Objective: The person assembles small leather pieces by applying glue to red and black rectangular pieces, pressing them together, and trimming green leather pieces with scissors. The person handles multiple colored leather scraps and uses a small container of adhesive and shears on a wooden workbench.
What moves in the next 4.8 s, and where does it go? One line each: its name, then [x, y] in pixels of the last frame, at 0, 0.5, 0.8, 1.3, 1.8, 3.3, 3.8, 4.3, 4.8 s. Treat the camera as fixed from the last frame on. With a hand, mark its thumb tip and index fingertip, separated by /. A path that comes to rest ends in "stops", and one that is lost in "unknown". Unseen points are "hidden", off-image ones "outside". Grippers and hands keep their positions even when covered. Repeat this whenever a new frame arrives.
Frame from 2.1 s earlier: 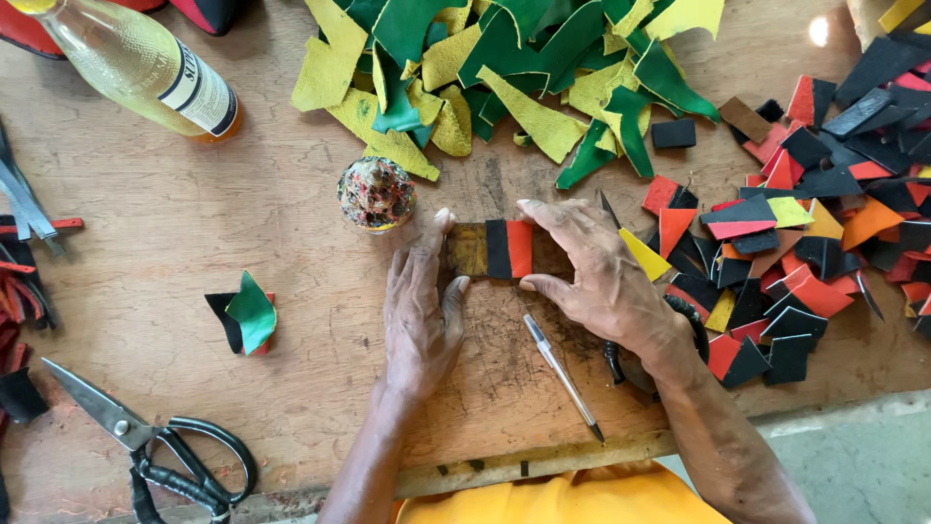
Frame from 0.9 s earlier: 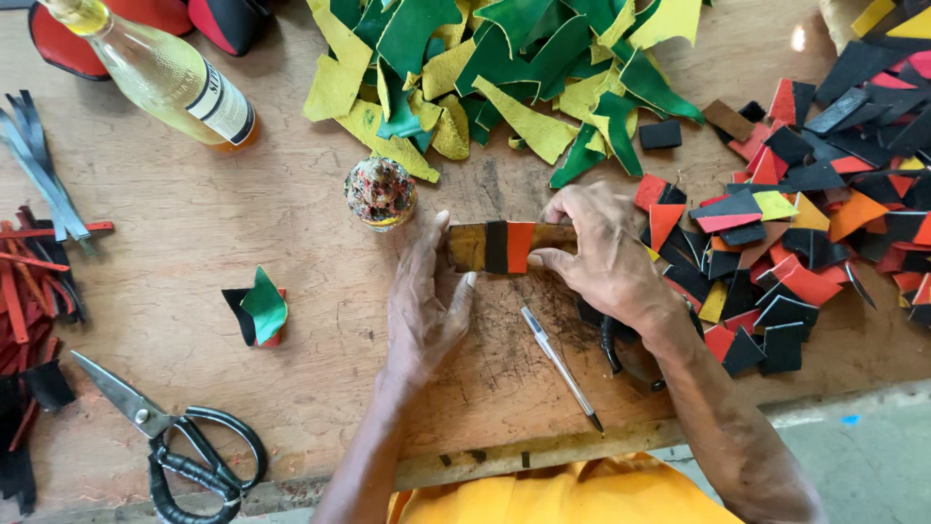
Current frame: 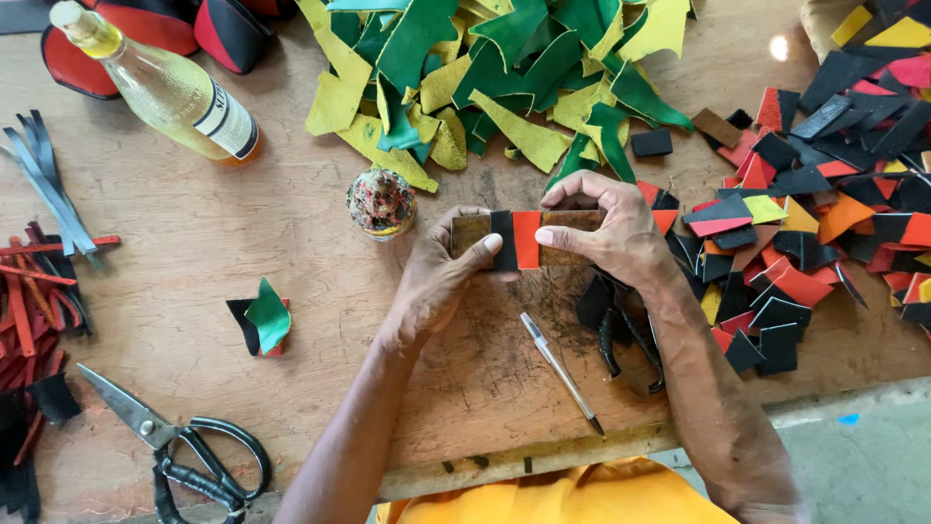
brown rectangular template strip: [527, 237] [526, 236] [523, 241] [492, 221] [473, 210] [477, 214] [475, 210] stops
red and black leather rectangle: [515, 240] [514, 238] [510, 241] [475, 223] [456, 212] stops
left hand: [497, 237]/[499, 220] [499, 238]/[504, 221] [506, 248]/[503, 217] [476, 231]/[447, 191] [451, 221]/[437, 192] [438, 219]/[454, 214] [437, 216]/[453, 203] stops
right hand: [539, 237]/[548, 206] [538, 236]/[548, 207] [535, 241]/[543, 209] [566, 207]/[563, 186] [555, 203]/[567, 157] [534, 228]/[563, 153] [546, 230]/[565, 150] [499, 296]/[525, 167] [506, 314]/[528, 188]

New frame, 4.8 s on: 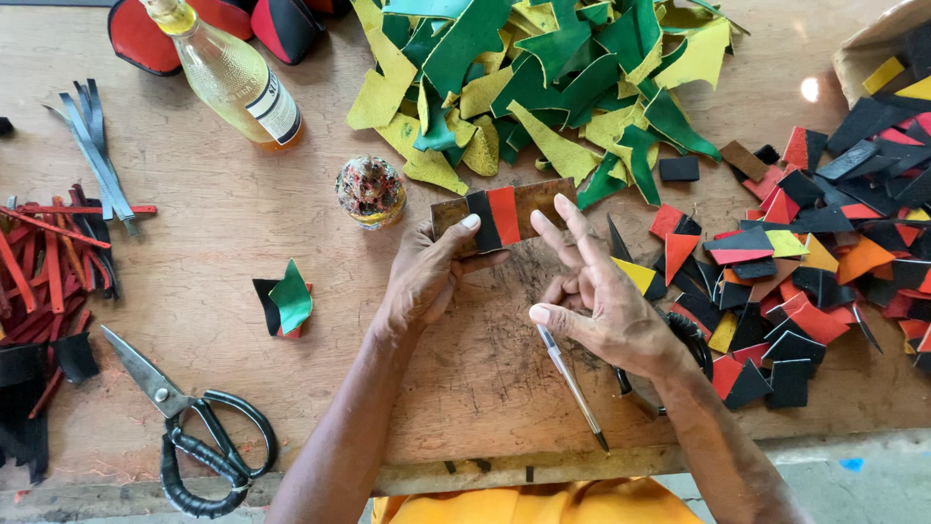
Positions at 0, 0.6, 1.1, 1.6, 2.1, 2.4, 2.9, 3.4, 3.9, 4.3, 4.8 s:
brown rectangular template strip: [505, 217] [520, 232] [524, 236] [524, 235] [525, 239] [533, 243] [530, 255] [522, 255] stops
red and black leather rectangle: [493, 218] [516, 232] [524, 238] [522, 238] [523, 241] [531, 246] [526, 259] [521, 248] [528, 264] [529, 267] [532, 273]
left hand: [474, 218]/[488, 209] [495, 233]/[504, 226] [482, 222]/[507, 233] [498, 242]/[504, 230] [502, 243]/[507, 229] [509, 258]/[503, 245] [510, 269]/[497, 222] [518, 251]/[519, 227] [513, 254]/[499, 214] [513, 256]/[499, 214] [518, 263]/[505, 220]
right hand: [535, 316]/[566, 198] [534, 268]/[558, 163] [541, 271]/[560, 172] [552, 280]/[578, 162] [546, 273]/[562, 184] [549, 263]/[557, 197] [546, 258]/[540, 226] [541, 244]/[539, 230] [542, 248]/[538, 236] [543, 249]/[538, 237] [539, 254]/[537, 245]

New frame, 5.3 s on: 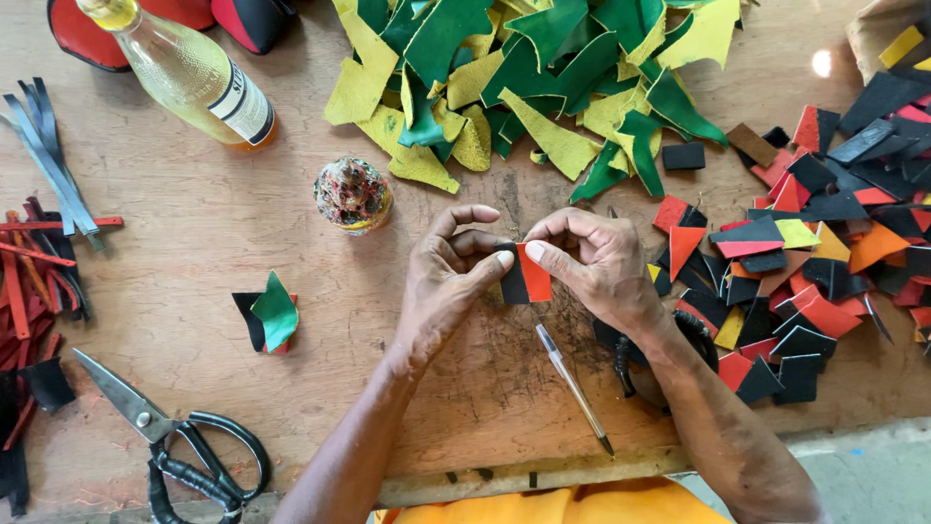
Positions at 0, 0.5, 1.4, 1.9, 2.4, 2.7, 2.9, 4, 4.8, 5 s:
brown rectangular template strip: [512, 268] [512, 268] [512, 268] [512, 268] [512, 268] [512, 268] [512, 268] [550, 257] [552, 254] [538, 251]
red and black leather rectangle: [524, 272] [535, 289] [528, 278] [531, 281] [518, 273] [515, 329] [416, 367] [256, 179] stops
yellow and black leather rectangle: [653, 277] [653, 277] [653, 277] [653, 277] [653, 277] [653, 277] [653, 277] [617, 280] [560, 262] [532, 254]
left hand: [508, 256]/[493, 213] [513, 274]/[510, 219] [507, 258]/[503, 211] [515, 256]/[515, 254] [496, 246]/[487, 217] [454, 222]/[501, 227] [494, 248]/[532, 257] [532, 277]/[528, 247] [528, 277]/[522, 251] [510, 254]/[505, 236]
right hand: [533, 247]/[530, 243] [533, 259]/[537, 256] [532, 251]/[528, 241] [526, 254]/[525, 247] [514, 292]/[519, 257] [501, 340]/[491, 310] [388, 369]/[371, 337] [617, 288]/[638, 242] [600, 281]/[598, 256] [569, 273]/[570, 250]

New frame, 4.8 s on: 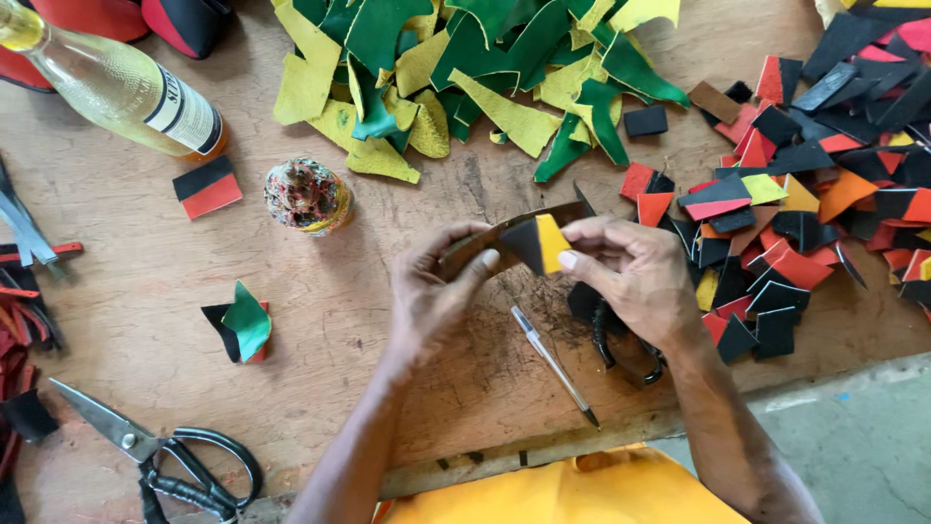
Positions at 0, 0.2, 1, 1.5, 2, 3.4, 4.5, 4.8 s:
brown rectangular template strip: [512, 237] [498, 234] [473, 234] [476, 234] [470, 219] [468, 212] [480, 221] [481, 224]
yellow and black leather rectangle: [535, 243] [506, 238] [479, 232] [474, 232] [458, 222] [454, 216] [483, 228] [486, 236]
left hand: [494, 263]/[486, 236] [473, 241]/[468, 223] [460, 245]/[456, 210] [456, 238]/[457, 209] [440, 226]/[442, 199] [438, 221]/[444, 203] [436, 214]/[461, 203] [448, 223]/[459, 204]
right hand: [567, 260]/[563, 235] [535, 255]/[535, 232] [482, 281]/[470, 198] [481, 287]/[475, 197] [509, 263]/[544, 130] [503, 248]/[536, 143] [500, 215]/[494, 190] [504, 215]/[494, 196]

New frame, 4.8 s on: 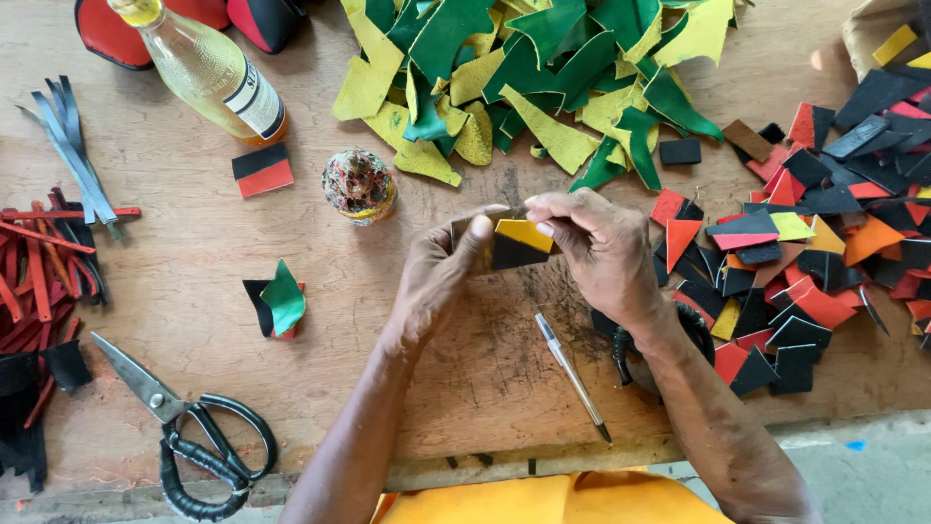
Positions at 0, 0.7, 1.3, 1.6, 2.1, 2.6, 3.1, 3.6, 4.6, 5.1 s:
brown rectangular template strip: [516, 233] [521, 231] [522, 236] [523, 237] [518, 247] [523, 250] stops
yellow and black leather rectangle: [521, 245] [520, 245] [522, 253] [522, 256] [520, 257] [527, 263] stops
left hand: [487, 227]/[498, 211] [505, 255]/[500, 213] [501, 246]/[498, 216] [502, 255]/[496, 224] [497, 253]/[483, 215] [496, 261]/[483, 223] [491, 244]/[486, 220] [502, 265]/[489, 223] [503, 264]/[489, 220] [502, 254]/[491, 222]
right hand: [545, 223]/[538, 204] [544, 235]/[549, 194] [548, 242]/[551, 204] [547, 247]/[551, 210] [549, 262]/[548, 231] [558, 267]/[552, 240] [570, 241]/[562, 221] [557, 263]/[558, 238] [558, 264]/[560, 241] [563, 245]/[561, 225]

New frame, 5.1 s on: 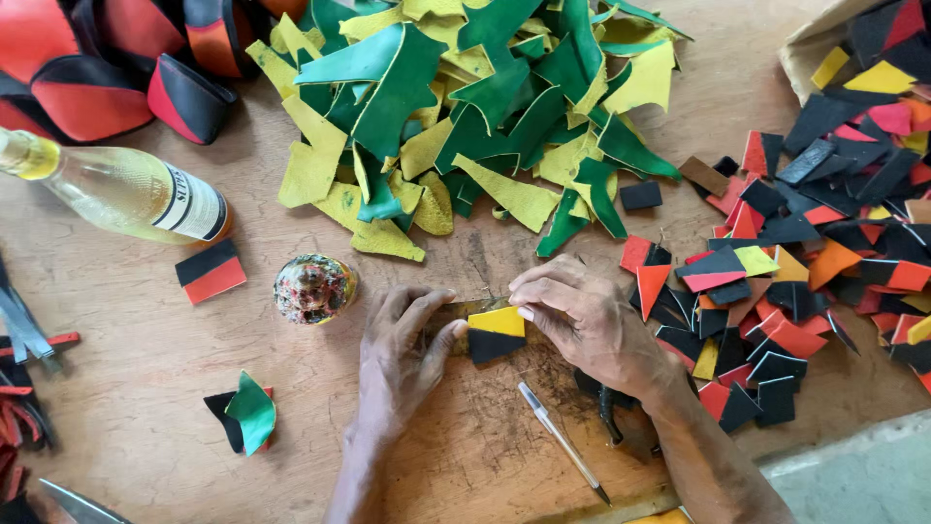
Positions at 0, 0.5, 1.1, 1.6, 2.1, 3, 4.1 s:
narrow green leather scrap: [563, 224] [563, 224] [556, 229] [446, 328] [445, 304] [401, 317] [483, 253]
left hand: [463, 326]/[447, 293] [485, 361]/[475, 320] [470, 350]/[462, 311] [465, 353]/[431, 311] [428, 321]/[422, 293] [392, 307]/[407, 307] [477, 272]/[484, 228]
right hand: [523, 314]/[518, 296] [561, 309]/[557, 287] [554, 242]/[569, 203] [463, 336]/[446, 310] [479, 308]/[471, 287] [486, 293]/[482, 264] [479, 124]/[495, 37]

